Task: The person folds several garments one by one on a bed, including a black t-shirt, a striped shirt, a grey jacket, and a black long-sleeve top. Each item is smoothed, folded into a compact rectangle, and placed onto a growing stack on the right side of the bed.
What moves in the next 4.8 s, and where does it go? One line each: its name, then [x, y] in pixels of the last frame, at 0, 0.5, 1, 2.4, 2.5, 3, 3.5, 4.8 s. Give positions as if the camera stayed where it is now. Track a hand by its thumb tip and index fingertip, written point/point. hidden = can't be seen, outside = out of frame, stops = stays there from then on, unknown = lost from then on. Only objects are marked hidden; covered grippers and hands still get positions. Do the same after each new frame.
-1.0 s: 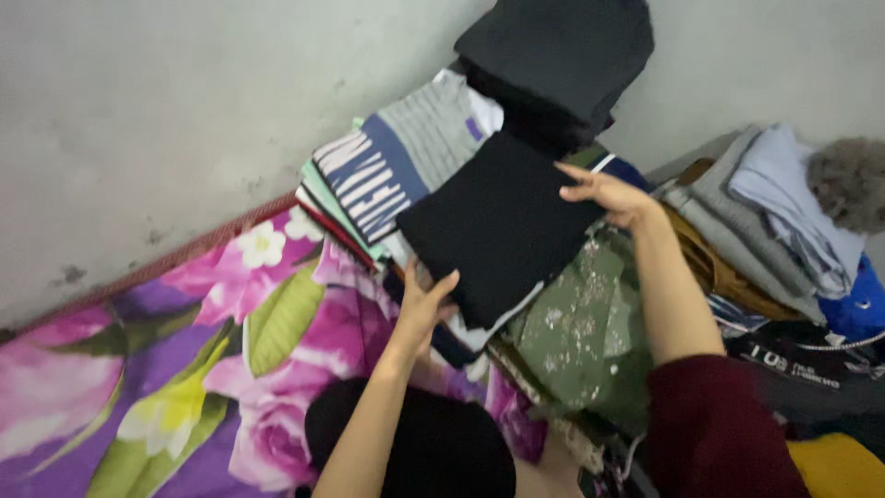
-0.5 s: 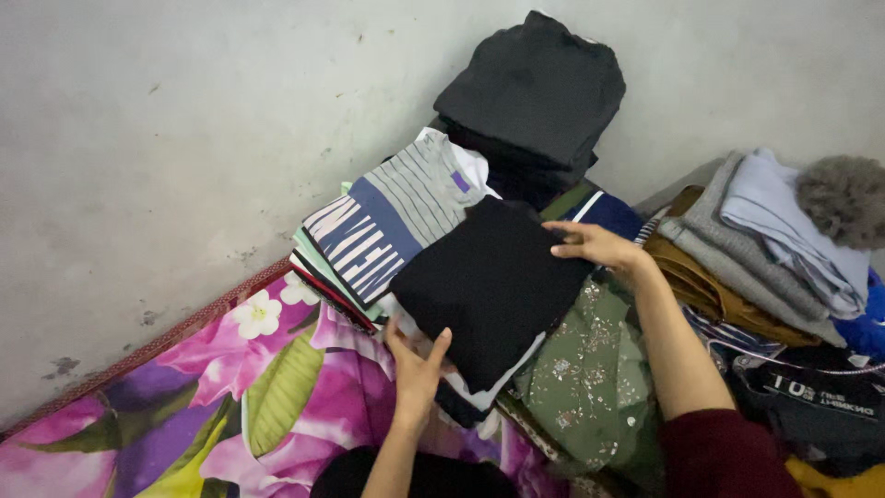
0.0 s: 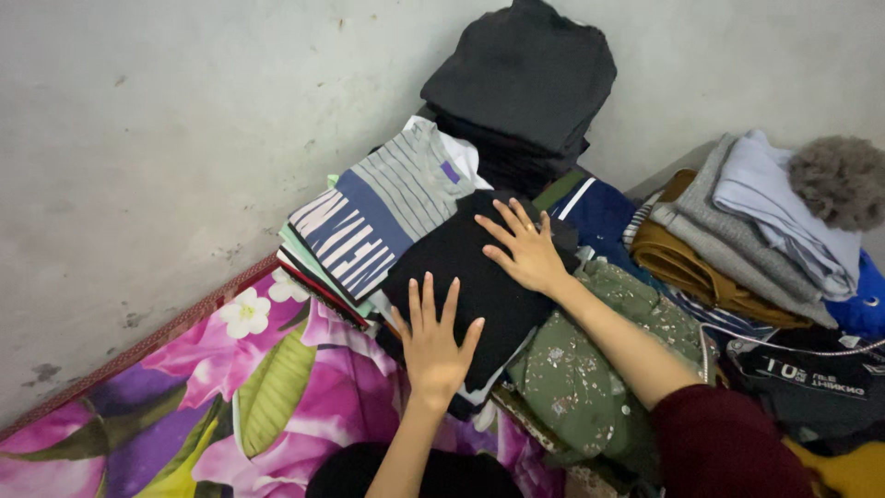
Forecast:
folded black t-shirt: [477, 284] [498, 293] stops
white checked button-up shirt: hidden hidden hidden hidden hidden hidden outside [229, 467]
left hand: [480, 317]/[453, 277] [447, 334]/[406, 297] outside unknown
right hand: [484, 251]/[478, 217] [484, 245]/[479, 209] [337, 390]/[315, 338] unknown

